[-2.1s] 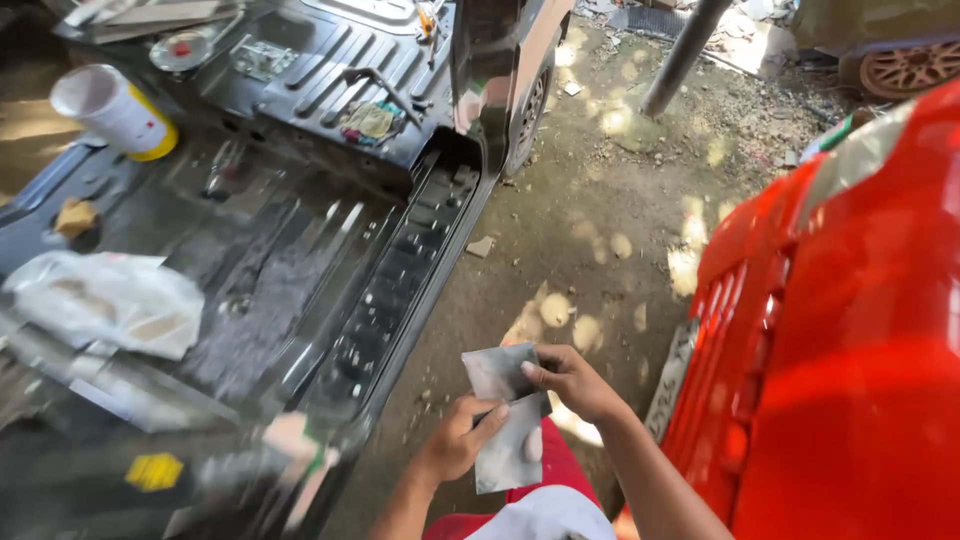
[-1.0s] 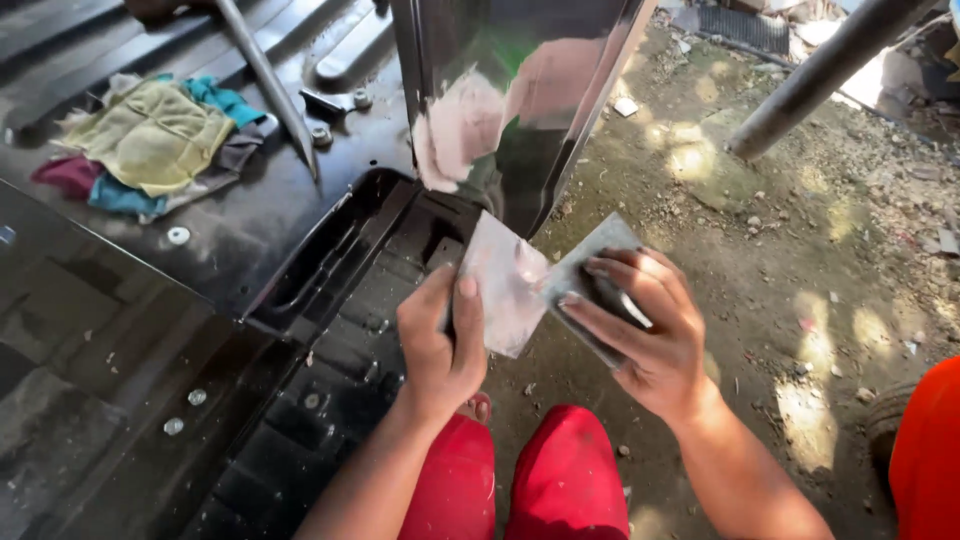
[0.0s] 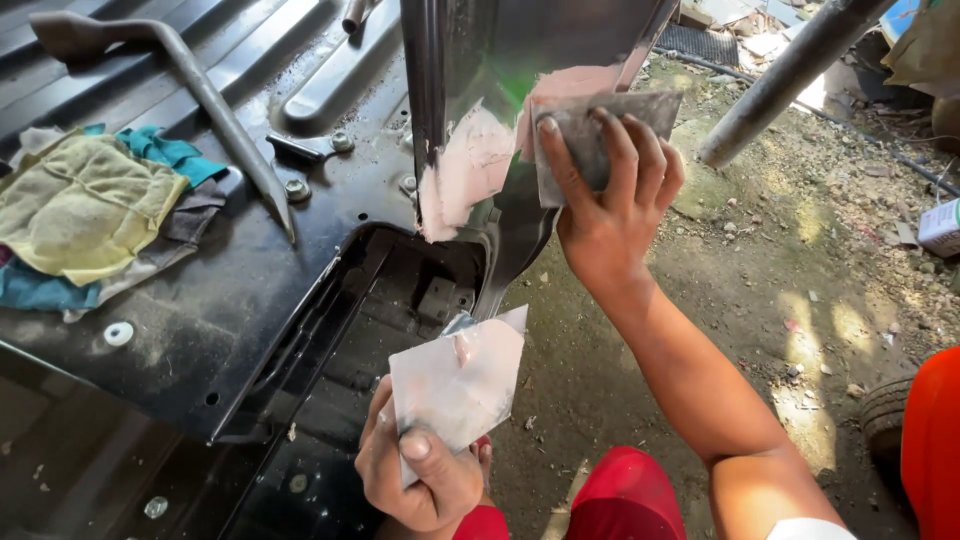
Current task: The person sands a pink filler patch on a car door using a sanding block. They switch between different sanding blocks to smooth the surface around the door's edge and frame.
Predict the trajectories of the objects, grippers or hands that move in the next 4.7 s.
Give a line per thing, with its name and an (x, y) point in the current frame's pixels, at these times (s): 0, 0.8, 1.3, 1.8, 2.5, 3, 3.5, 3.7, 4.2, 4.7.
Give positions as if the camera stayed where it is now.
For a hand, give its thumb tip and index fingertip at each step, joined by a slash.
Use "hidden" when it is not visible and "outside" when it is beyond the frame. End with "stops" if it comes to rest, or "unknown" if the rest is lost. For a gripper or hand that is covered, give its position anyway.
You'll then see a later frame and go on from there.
large metal filler spreader: (600, 145) (626, 130) (641, 121) (637, 104) (600, 168) (596, 293) (622, 353) (592, 347) (609, 314) (593, 328)
medium pale metal filler spreader: (456, 387) (479, 379) (478, 381) (484, 381) (487, 371) (502, 341) (530, 365) (513, 367) (583, 333) (535, 326)
small dark spreader block: (459, 322) (486, 322) (484, 323) (491, 322) (494, 314) hidden hidden hidden (539, 304) (518, 289)
left hand: (414, 437)/(406, 415) (435, 424)/(419, 407) (431, 425)/(418, 404) (437, 425)/(428, 404) (439, 413)/(422, 394) (468, 360)/(483, 333) (469, 353)/(477, 388) (452, 365)/(474, 395) (572, 418)/(568, 350) (551, 376)/(536, 299)
right hand: (587, 165)/(549, 127) (595, 138)/(578, 107) (597, 123)/(593, 93) (590, 104)/(588, 79) (577, 178)/(554, 154) (591, 314)/(566, 299) (631, 383)/(645, 379) (595, 365)/(565, 327) (598, 320)/(570, 310) (599, 336)/(579, 330)

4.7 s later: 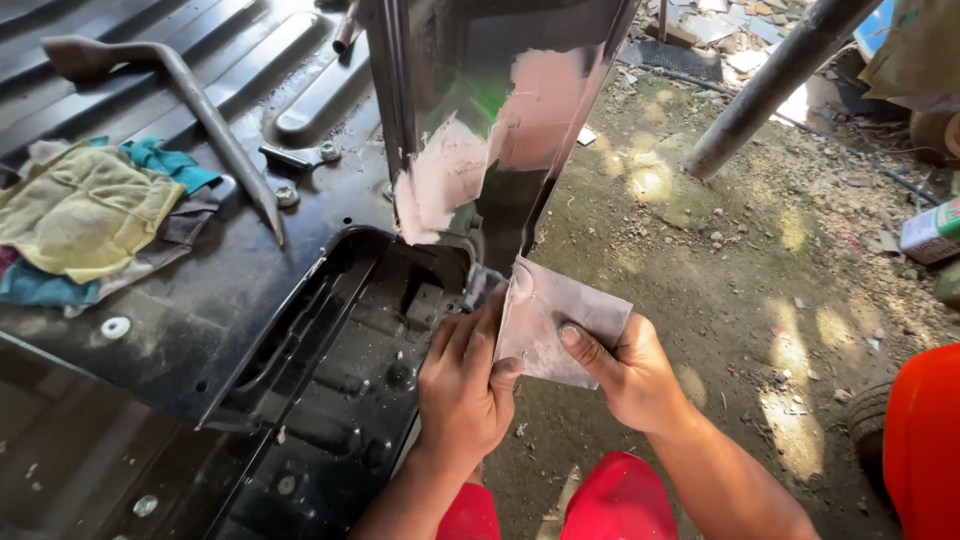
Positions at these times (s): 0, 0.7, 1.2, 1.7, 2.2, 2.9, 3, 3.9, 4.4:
large metal filler spreader: (559, 326) (594, 117) (603, 119) (598, 120) (593, 114) (554, 175) (546, 187) (580, 172) (576, 138)
medium pale metal filler spreader: (499, 322) (526, 336) (531, 336) (531, 342) (533, 344) (532, 351) (534, 356) (540, 353) (541, 349)
left hand: (513, 369)/(502, 298) (530, 356)/(524, 338) (532, 356)/(523, 354) (532, 359)/(530, 351) (532, 359)/(535, 338) (538, 364)/(520, 376) (539, 371)/(517, 383) (545, 370)/(526, 384) (544, 363)/(526, 377)
right hand: (564, 333)/(548, 328) (588, 119)/(542, 80) (570, 120)/(549, 90) (569, 124)/(546, 94) (562, 112)/(541, 85) (532, 186)/(515, 156) (533, 199)/(507, 170) (544, 163)/(538, 146) (553, 140)/(532, 115)

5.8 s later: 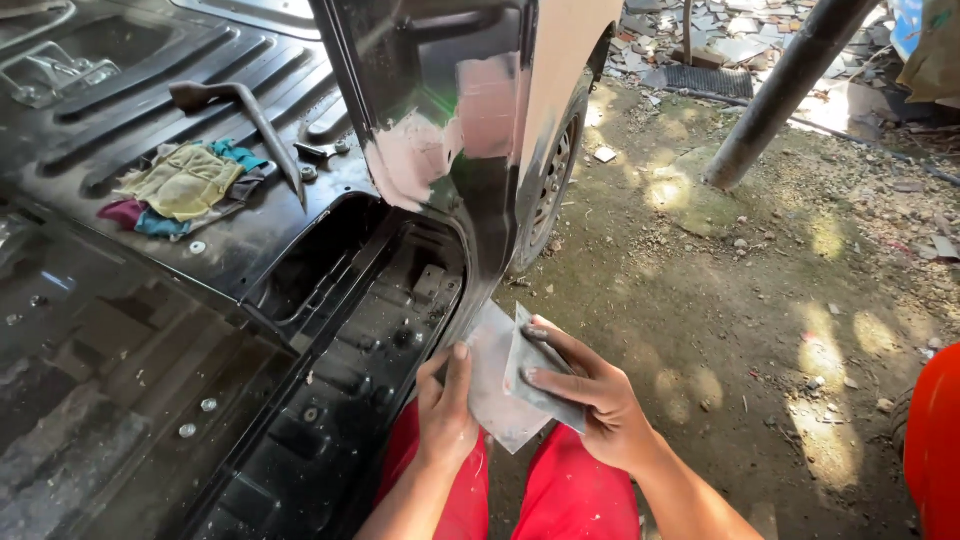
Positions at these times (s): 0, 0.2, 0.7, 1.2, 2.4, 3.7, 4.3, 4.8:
large metal filler spreader: (543, 370) (563, 388) (530, 264) (485, 208) (600, 210) (549, 396) (543, 363) (554, 356)
medium pale metal filler spreader: (495, 378) (500, 396) (398, 343) (408, 345) (436, 357) (484, 409) (493, 348) (512, 421)
small dark spreader block: hidden hidden (432, 359) (440, 357) (466, 375) hidden (470, 331) hidden
left hand: (462, 352)/(475, 379) (444, 370)/(447, 412) (358, 313)/(398, 310) (368, 308)/(394, 337) (419, 304)/(447, 316) (449, 383)/(455, 380) (483, 422)/(483, 362) (507, 409)/(504, 403)
right hand: (543, 398)/(527, 375) (574, 402)/(547, 374) (532, 282)/(537, 279) (477, 225)/(488, 203) (583, 229)/(594, 254) (577, 421)/(529, 408) (561, 366)/(548, 348) (573, 360)/(558, 336)

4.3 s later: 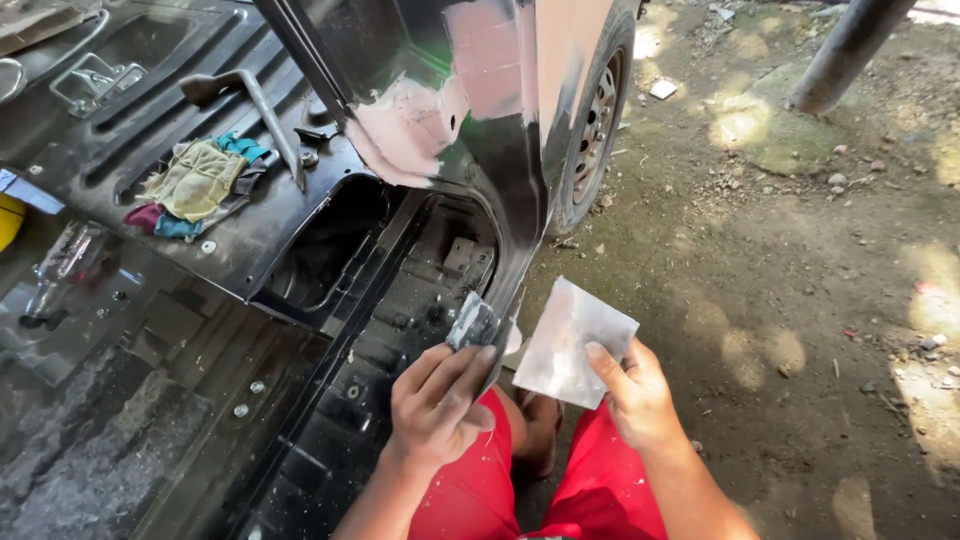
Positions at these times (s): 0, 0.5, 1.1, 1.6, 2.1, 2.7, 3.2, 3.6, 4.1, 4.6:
large metal filler spreader: (574, 343) (587, 335) (486, 130) (473, 162) (500, 175) (441, 301) (555, 321) (487, 312) (486, 314) (308, 253)
medium pale metal filler spreader: (501, 342) (540, 407) (479, 397) (458, 388) (444, 410) (447, 345) (447, 381) (476, 378) (488, 386) (378, 322)
small dark spreader block: (474, 324) hidden hidden (487, 431) (481, 433) (462, 384) (434, 314) (464, 294) (499, 270) (534, 246)
left hand: (490, 425)/(491, 357) (533, 396)/(534, 387) (422, 370)/(451, 350) (406, 357)/(450, 347) (404, 454)/(427, 442) (394, 336)/(418, 319) (412, 372)/(454, 383) (438, 369)/(484, 333) (453, 364)/(497, 339) (313, 309)/(364, 297)
right hand: (594, 348)/(581, 326) (608, 341)/(593, 312) (492, 155)/(481, 110) (473, 181)/(464, 196) (498, 196)/(465, 185) (458, 323)/(436, 313) (567, 322)/(556, 298) (530, 346)/(508, 306) (511, 318)/(505, 300) (535, 260)/(533, 243)

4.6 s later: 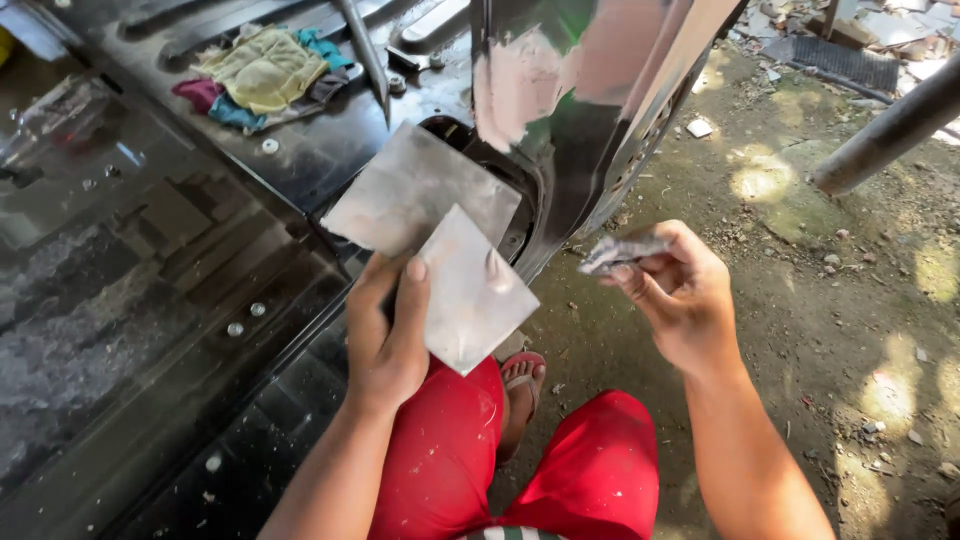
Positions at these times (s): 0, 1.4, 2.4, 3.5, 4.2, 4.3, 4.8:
large metal filler spreader: (417, 195) (187, 139) (237, 125) (230, 132) (199, 145) (209, 138) (198, 125)
medium pale metal filler spreader: (470, 289) (325, 181) (334, 177) (334, 185) (320, 199) (327, 192) (326, 177)
small dark spreader block: (621, 253) (532, 61) (542, 110) (543, 130) (570, 153) (560, 154) (538, 128)
left hand: (412, 257)/(454, 259) (255, 226)/(264, 216) (316, 183)/(281, 200) (317, 164)/(275, 204) (308, 197)/(260, 230) (317, 185)/(265, 221) (306, 176)/(256, 197)
right hand: (619, 267)/(620, 250) (542, 69)/(526, 46) (539, 111)/(537, 94) (554, 146)/(524, 121) (577, 189)/(582, 145) (567, 170)/(572, 147) (532, 136)/(547, 126)

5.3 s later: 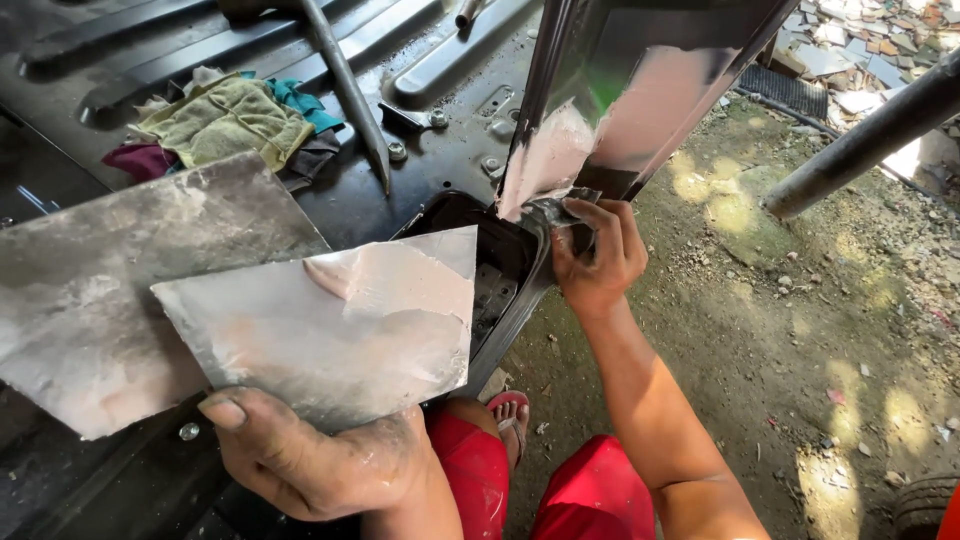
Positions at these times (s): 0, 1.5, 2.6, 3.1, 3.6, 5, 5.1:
large metal filler spreader: (147, 288) (157, 287) (228, 260) (424, 231) (171, 275) stops
medium pale metal filler spreader: (333, 327) (338, 325) (402, 317) (518, 335) (357, 308) stops
small dark spreader block: (561, 208) (583, 143) (667, 140) (552, 276) (614, 135) (597, 108) (592, 108)
left hand: (299, 307)/(243, 406) (303, 272)/(246, 405) (310, 346)/(305, 282) (465, 335)/(469, 318) (279, 347)/(263, 285) (285, 347)/(300, 294) (281, 345)/(283, 287)
right hand: (555, 212)/(573, 204) (579, 140)/(604, 125) (689, 180)/(687, 132) (573, 278)/(544, 277) (620, 142)/(611, 125) (612, 125)/(600, 96) (608, 123)/(596, 94)

